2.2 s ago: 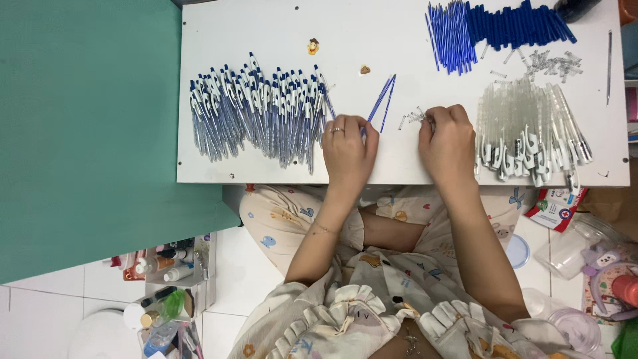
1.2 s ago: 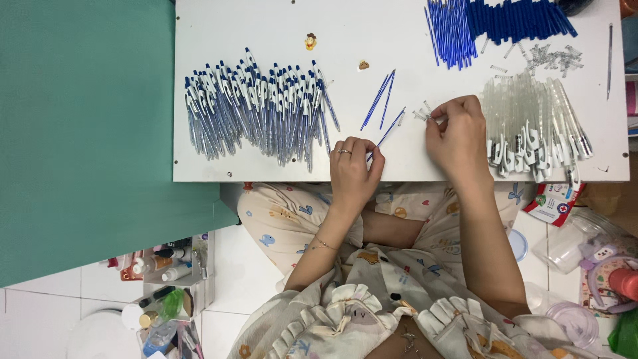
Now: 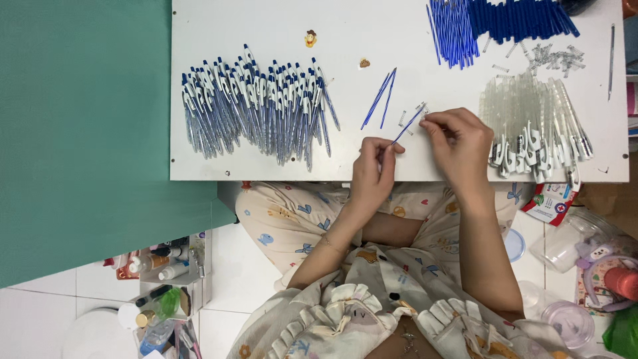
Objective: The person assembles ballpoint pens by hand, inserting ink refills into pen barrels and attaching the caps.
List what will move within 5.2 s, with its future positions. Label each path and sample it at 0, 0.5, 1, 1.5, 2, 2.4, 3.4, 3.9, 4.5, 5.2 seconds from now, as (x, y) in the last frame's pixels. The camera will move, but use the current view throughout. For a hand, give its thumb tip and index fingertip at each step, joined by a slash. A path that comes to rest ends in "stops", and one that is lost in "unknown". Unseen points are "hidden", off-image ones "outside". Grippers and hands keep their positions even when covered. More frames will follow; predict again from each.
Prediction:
thin blue ink refill: (407, 127) (415, 128) (422, 130) (424, 132) (436, 152) (443, 162) (437, 173) (444, 164) (453, 168) (451, 172)
clear pen barrel with white clip: hidden hidden hidden hidden hidden hidden hidden hidden (571, 126) (554, 141)
small metal spring: hidden hidden (462, 113) (454, 123) (455, 153) (461, 163) (457, 170) (463, 155) (474, 162) hidden
left hand: (390, 150)/(392, 150) (404, 137)/(404, 128) (384, 156)/(407, 150) (383, 161)/(406, 153) (402, 153)/(415, 160) (407, 161)/(421, 168) (416, 183)/(424, 174) (425, 178)/(436, 166) (432, 181)/(443, 172) (434, 185)/(446, 174)
right hand: (423, 122)/(426, 118) (419, 132)/(417, 128) (482, 110)/(473, 107) (476, 119)/(462, 119) (467, 152)/(449, 144) (480, 167)/(454, 144) (530, 141)/(546, 135) (528, 143)/(535, 137) (512, 148)/(526, 154) (496, 157)/(504, 159)

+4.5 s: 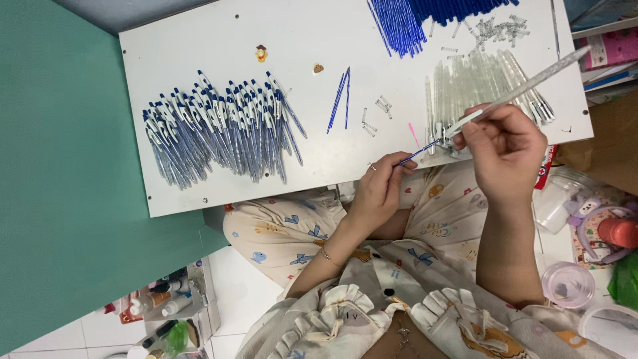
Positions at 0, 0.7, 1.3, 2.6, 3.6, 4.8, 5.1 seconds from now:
clear pen barrel with white clip: (516, 92) (504, 109) (514, 207) (525, 197) (502, 199) (444, 207) (402, 171)
dark blue pen plunger cap: hidden hidden hidden (451, 183) (436, 203) (391, 171) (406, 158)
left hand: (400, 169)/(408, 158) (403, 172)/(412, 159) (415, 34)/(435, 30) (412, 185)/(430, 182) (429, 205)/(423, 207) (427, 198)/(434, 180) (389, 179)/(411, 155)
right hand: (467, 123)/(481, 127) (454, 135)/(461, 135) (517, 212)/(502, 201) (488, 194)/(498, 183) (464, 204)/(467, 193) (421, 203)/(435, 196) (450, 154)/(442, 146)

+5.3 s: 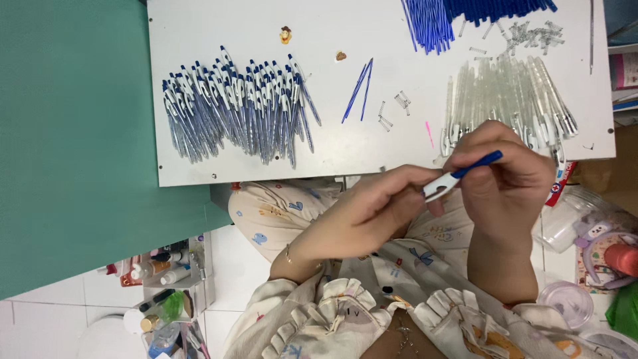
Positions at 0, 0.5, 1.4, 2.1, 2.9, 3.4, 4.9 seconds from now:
clear pen barrel with white clip: (431, 191) (434, 205) (442, 214) (437, 205) hidden hidden hidden
dark blue pen plunger cap: (478, 164) (504, 189) (495, 200) (482, 184) hidden hidden hidden
left hand: (422, 198)/(448, 180) (388, 216)/(439, 191) (421, 220)/(449, 196) (424, 205)/(461, 197) (258, 113)/(253, 108) (264, 91)/(264, 89) (337, 106)/(342, 100)
right hand: (474, 167)/(457, 160) (491, 193)/(492, 185) (491, 201)/(497, 190) (481, 173)/(480, 172) (421, 196)/(418, 182) (397, 176)/(395, 169) (394, 94)/(395, 87)

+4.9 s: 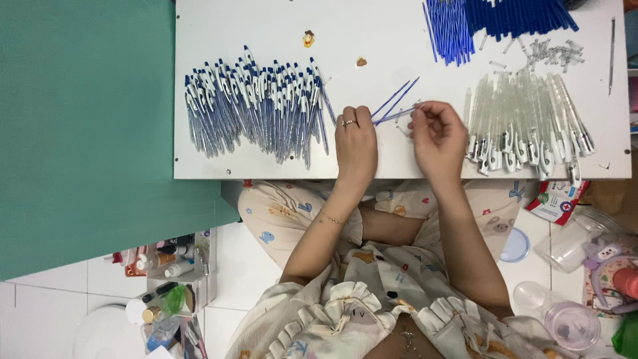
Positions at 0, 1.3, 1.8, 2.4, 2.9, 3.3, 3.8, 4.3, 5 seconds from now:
thin blue ink refill: (395, 116) (406, 135) (405, 140) (407, 142) (410, 142) (426, 154) (425, 155) hidden hidden
clear pen barrel with white clip: hidden hidden hidden hidden hidden (568, 110) (527, 108) (400, 179) (363, 199)
clear pen barrel with white clip: hidden hidden hidden hidden hidden (568, 110) (527, 108) (400, 179) (363, 199)
small metal spring: hidden (436, 126) (426, 131) (424, 128) (426, 128) (448, 142) (443, 146) hidden hidden
left hand: (359, 121)/(364, 115) (376, 144)/(376, 147) (379, 148)/(380, 150) (385, 160)/(386, 162) (387, 161)/(388, 162) (399, 170)/(400, 169) (400, 170)/(401, 169) (412, 213)/(412, 200) (361, 189)/(372, 178)
right hand: (418, 113)/(419, 107) (460, 121)/(459, 119) (420, 139)/(428, 131) (474, 148)/(493, 145) (483, 147)/(492, 151) (512, 128)/(515, 133) (477, 131)/(484, 131) (408, 187)/(393, 190) (581, 26)/(584, 19)

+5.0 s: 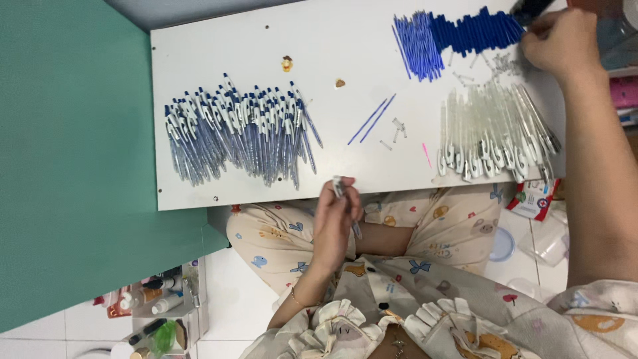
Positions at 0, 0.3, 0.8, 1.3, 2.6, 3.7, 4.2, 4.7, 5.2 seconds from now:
thin blue ink refill: (367, 122) (367, 122) (367, 122) (367, 122) (367, 122) (367, 122) (363, 116) (366, 114) (384, 134)
clear pen barrel with white clip: (348, 206) (367, 192) (407, 191) (420, 179) (417, 203) hidden hidden hidden hidden
clear pen barrel with white clip: (348, 206) (367, 192) (407, 191) (420, 179) (417, 203) hidden hidden hidden hidden
dark blue pen plunger cap: hidden hidden (431, 135) (426, 160) (412, 159) hidden hidden hidden hidden
left hand: (345, 197)/(355, 185) (367, 192)/(371, 171) (410, 198)/(406, 181) (423, 186)/(416, 167) (426, 211)/(424, 184) (241, 130)/(241, 128) (344, 139)/(343, 130) (344, 139)/(344, 139) (359, 156)/(360, 159)
right hand: (527, 33)/(528, 27) (530, 24)/(524, 25) (428, 147)/(433, 104) (426, 164)/(442, 132) (411, 163)/(417, 152) (424, 195)/(420, 181) (402, 130)/(403, 123) (400, 115)/(400, 111) (413, 104)/(411, 104)

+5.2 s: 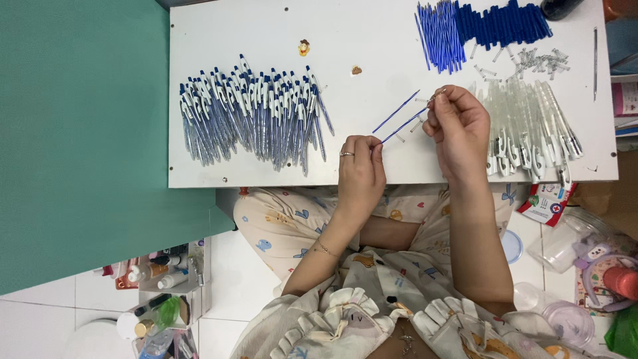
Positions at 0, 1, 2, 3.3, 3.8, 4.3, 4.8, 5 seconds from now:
thin blue ink refill: (404, 126) (420, 135) (428, 148) hidden hidden hidden hidden hidden
clear pen barrel with white clip: hidden hidden hidden (402, 182) (372, 188) (384, 177) (410, 177) (402, 183)
clear pen barrel with white clip: hidden hidden hidden (402, 182) (372, 188) (384, 177) (410, 177) (402, 183)
dark blue pen plunger cap: hidden hidden hidden hidden hidden (536, 4) (458, 130) (452, 168)
small metal spring: (431, 103) (422, 125) (440, 136) hidden hidden hidden hidden hidden
left hand: (377, 145)/(378, 148) (390, 157)/(392, 156) (400, 167)/(402, 164) (396, 188)/(406, 179) (367, 179)/(373, 174) (389, 181)/(387, 174) (407, 188)/(417, 162) (391, 191)/(409, 168)
right hand: (438, 95)/(436, 95) (491, 137)/(507, 125) (507, 122)/(506, 122) (408, 174)/(386, 180) (532, 21)/(541, 19) (541, 12)/(545, 14) (463, 129)/(438, 127) (455, 167)/(434, 167)

